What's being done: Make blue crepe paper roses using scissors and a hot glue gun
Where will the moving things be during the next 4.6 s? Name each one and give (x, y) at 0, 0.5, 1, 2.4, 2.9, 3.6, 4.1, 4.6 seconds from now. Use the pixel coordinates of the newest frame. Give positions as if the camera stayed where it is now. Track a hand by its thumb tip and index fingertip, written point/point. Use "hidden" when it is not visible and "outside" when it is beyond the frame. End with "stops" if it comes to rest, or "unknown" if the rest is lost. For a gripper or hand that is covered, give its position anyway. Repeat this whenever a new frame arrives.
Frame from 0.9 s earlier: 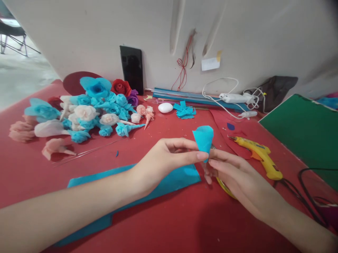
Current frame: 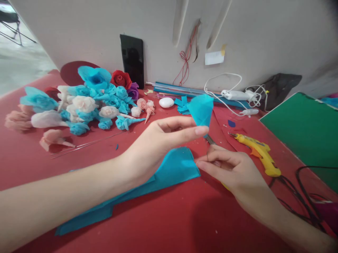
blue crepe paper rosebud on wire stem: (202, 112) (157, 40) (183, 88) (214, 140) (223, 177) (236, 123) (182, 155) (180, 159)
left hand: (208, 130)/(201, 138) (168, 63)/(162, 87) (187, 100)/(181, 113) (223, 162)/(208, 160) (217, 176)/(221, 164) (187, 139)/(182, 147) (72, 230)/(90, 230) (39, 232)/(90, 221)
right hand: (195, 162)/(195, 169) (206, 148)/(211, 155) (235, 121)/(232, 127) (202, 164)/(202, 175) (204, 163)/(200, 174) (211, 145)/(203, 152) (184, 178)/(179, 186) (182, 181)/(179, 190)

